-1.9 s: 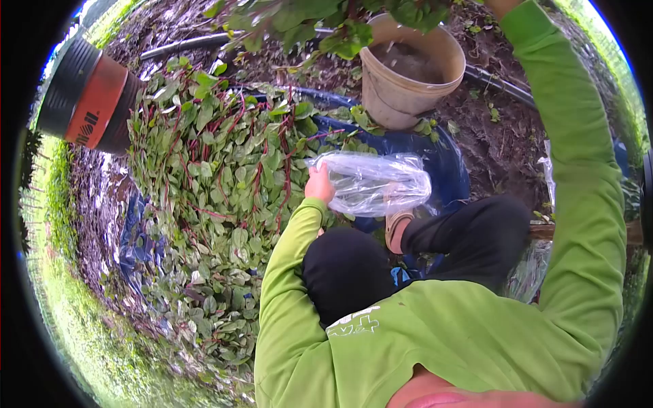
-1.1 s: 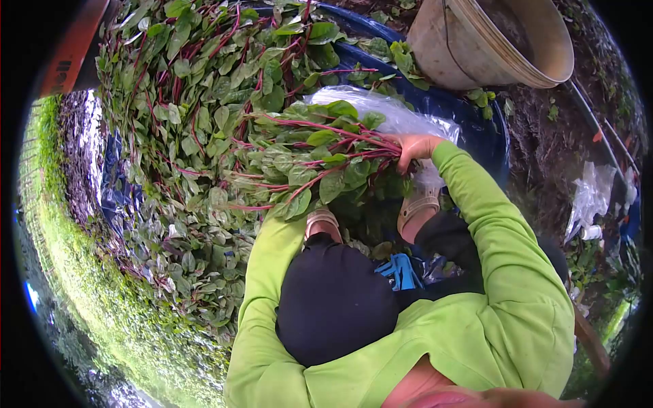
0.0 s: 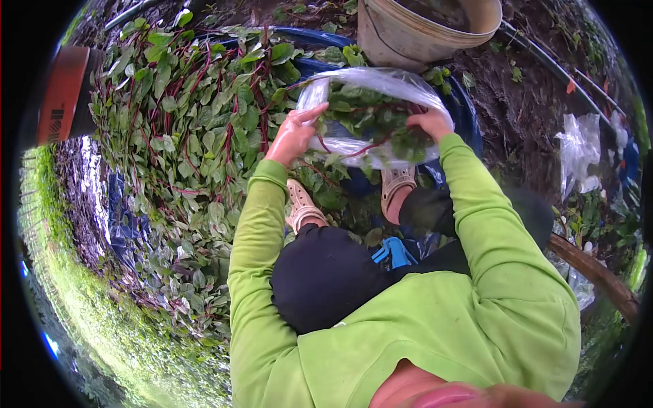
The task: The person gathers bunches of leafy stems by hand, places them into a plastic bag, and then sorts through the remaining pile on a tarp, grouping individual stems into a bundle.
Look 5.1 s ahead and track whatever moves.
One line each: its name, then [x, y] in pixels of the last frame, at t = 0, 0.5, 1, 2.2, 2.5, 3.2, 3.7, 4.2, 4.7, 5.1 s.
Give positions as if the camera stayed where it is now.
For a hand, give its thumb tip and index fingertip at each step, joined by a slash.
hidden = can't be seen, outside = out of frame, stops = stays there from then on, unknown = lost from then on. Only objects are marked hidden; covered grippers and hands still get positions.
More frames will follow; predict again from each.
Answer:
bunch of red-stemmed greens: [372, 115] [386, 113] [387, 109] [379, 120] stops
clear plastic bag: [374, 117] [393, 117] [392, 115] [385, 124] stops
small bundle of red leafy stems: hidden hidden hidden hidden hidden hidden [305, 168] [285, 196] [291, 210] [282, 226]
left hand: [313, 133]/[328, 106] [342, 121]/[341, 75] [343, 119]/[340, 87] [381, 138]/[380, 130] [381, 136]/[373, 128] [199, 193]/[184, 196] [291, 166]/[292, 163] [263, 210]/[263, 202] [251, 158]/[250, 127] [229, 186]/[228, 160]
right hand: [410, 121]/[416, 110] [433, 133]/[431, 116] [385, 126]/[395, 122] [380, 128]/[382, 128] [383, 125]/[381, 126] [316, 179]/[311, 172] [323, 177]/[324, 170] [311, 205]/[297, 185] [311, 201]/[308, 198] [304, 214]/[302, 211]

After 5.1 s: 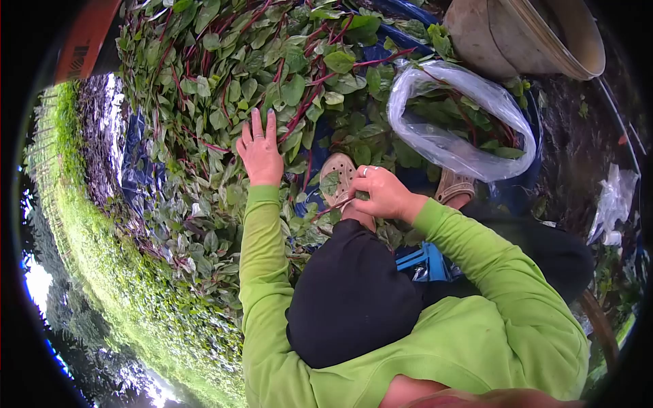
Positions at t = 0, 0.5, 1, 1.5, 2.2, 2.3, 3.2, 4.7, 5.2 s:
small bundle of red leafy stems: [329, 210] [365, 200] [335, 215] [334, 201] [356, 147] [332, 161] [342, 195] [317, 207] [312, 221]
red leafy stem: [372, 62] [390, 67] [351, 162] hidden hidden hidden hidden hidden hidden
left hand: [270, 149]/[274, 118] [374, 72]/[376, 68] [320, 190]/[318, 170] [267, 179]/[260, 163] [281, 182]/[275, 155] [253, 190]/[247, 168] [321, 193]/[327, 189] [322, 162]/[335, 157] [270, 205]/[276, 194]
right hand: [357, 202]/[356, 198] [383, 199]/[380, 191] [361, 201]/[366, 200] [365, 198]/[362, 187] [444, 103]/[437, 86] [417, 122]/[404, 108] [376, 192]/[373, 189] [336, 197]/[330, 194] [345, 209]/[339, 205]

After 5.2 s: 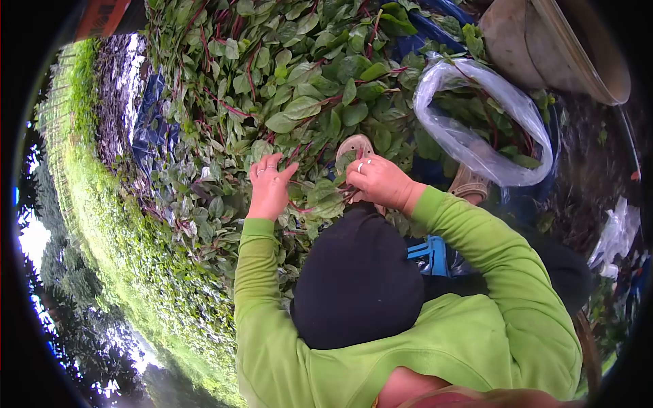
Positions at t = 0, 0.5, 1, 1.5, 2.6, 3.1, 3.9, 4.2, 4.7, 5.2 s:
small bundle of red leafy stems: [324, 196] [340, 175] [328, 175] [299, 152] [342, 181] [347, 181] [354, 181] [346, 175] [337, 152] [357, 167]
red leafy stem: [337, 98] [333, 99] [289, 139] [285, 143] hidden hidden hidden hidden hidden hidden
left hand: [284, 175]/[292, 165] [310, 114]/[313, 97] [269, 148]/[278, 140] [251, 154]/[254, 150] [322, 156]/[324, 151] [334, 165]/[326, 150] [357, 128]/[342, 113] [319, 128]/[323, 111] [300, 183]/[312, 170] [360, 92]/[354, 87]
right hand: [360, 189]/[355, 183] [375, 165]/[368, 161] [362, 153]/[360, 147] [335, 120]/[329, 118] [356, 166]/[343, 158] [347, 177]/[331, 166] [376, 181]/[364, 171] [372, 173]/[361, 163] [369, 132]/[360, 128] [381, 151]/[375, 143]

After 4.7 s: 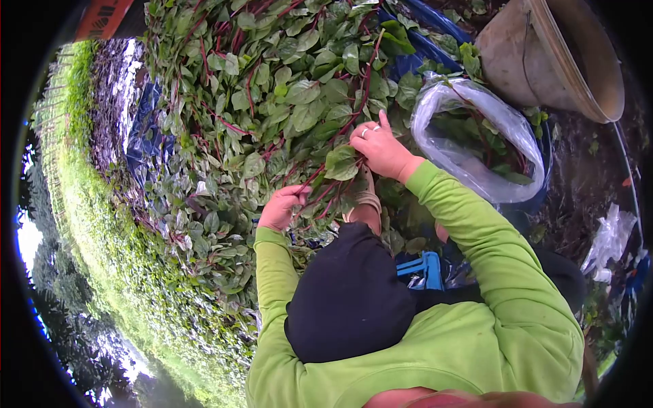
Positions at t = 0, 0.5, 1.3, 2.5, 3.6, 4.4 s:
small bundle of red leafy stems: [335, 171] [355, 187] [368, 187] [347, 198] [356, 203] [344, 208]
left hand: [298, 201]/[309, 189] [359, 112]/[352, 107] [371, 93]/[371, 84] [347, 146]/[347, 144] [366, 104]/[355, 91] [303, 96]/[306, 87]
right hand: [366, 152]/[358, 148] [379, 172]/[373, 164] [395, 179]/[388, 170] [375, 183]/[367, 173] [376, 201]/[368, 184] [378, 200]/[365, 184]

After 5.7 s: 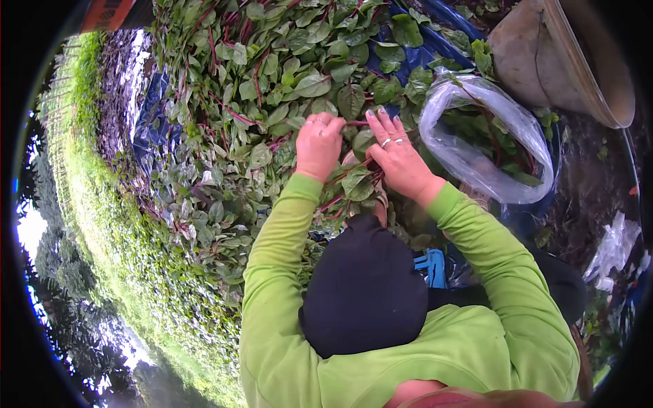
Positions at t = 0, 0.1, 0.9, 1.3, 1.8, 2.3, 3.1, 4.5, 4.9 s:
small bundle of red leafy stems: [354, 186] [352, 179] [354, 186] [353, 192] [355, 192] [343, 189] [347, 200] [319, 201] [319, 202]
red leafy stem: hidden hidden [314, 119] [313, 131] [322, 126] [315, 134] hidden hidden hidden
left hand: [337, 133]/[341, 123] [345, 164]/[351, 154] [345, 129]/[332, 128] [352, 148]/[345, 154] [356, 153]/[352, 155] [309, 169]/[301, 155] [352, 181]/[354, 172] [276, 197]/[280, 184] [290, 189]/[288, 189]
right hand: [380, 156]/[375, 151] [373, 161]/[372, 157] [377, 166]/[366, 159] [372, 174]/[361, 169] [373, 172]/[361, 165] [371, 178]/[360, 174] [369, 183]/[359, 176] [362, 186]/[354, 185] [360, 189]/[353, 189]

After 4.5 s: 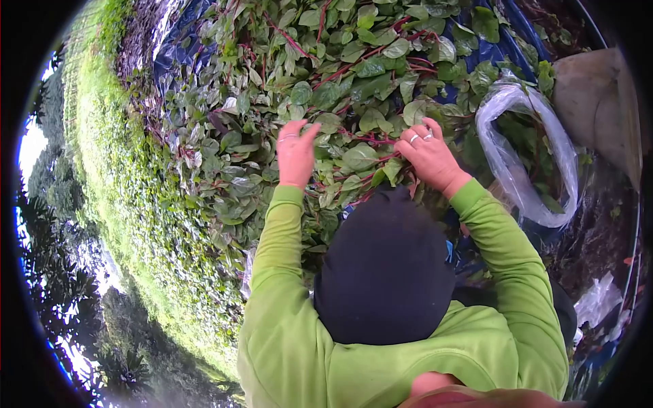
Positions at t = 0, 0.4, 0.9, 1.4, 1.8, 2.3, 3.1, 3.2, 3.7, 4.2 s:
small bundle of red leafy stems: [359, 155] [358, 157] [354, 168] [345, 169] [354, 165] [359, 163] [380, 160] [375, 159] [370, 163] [383, 175]
red leafy stem: hidden hidden hidden hidden hidden [397, 27] [397, 27] [397, 27] [379, 28] [412, 100]
left hand: [308, 140]/[317, 126] [326, 135]/[325, 134] [342, 146]/[344, 133] [311, 146]/[310, 146] [343, 140]/[337, 150] [348, 83]/[354, 72] [389, 140]/[395, 135] [388, 91]/[393, 83] [381, 43]/[375, 32] [412, 110]/[416, 106]
right hand: [410, 153]/[401, 149] [407, 156]/[401, 153] [392, 163]/[388, 159] [383, 164]/[380, 160] [391, 164]/[384, 160] [392, 157]/[388, 151] [414, 154]/[411, 149] [413, 157]/[411, 150] [412, 166]/[397, 150] [412, 166]/[401, 151]

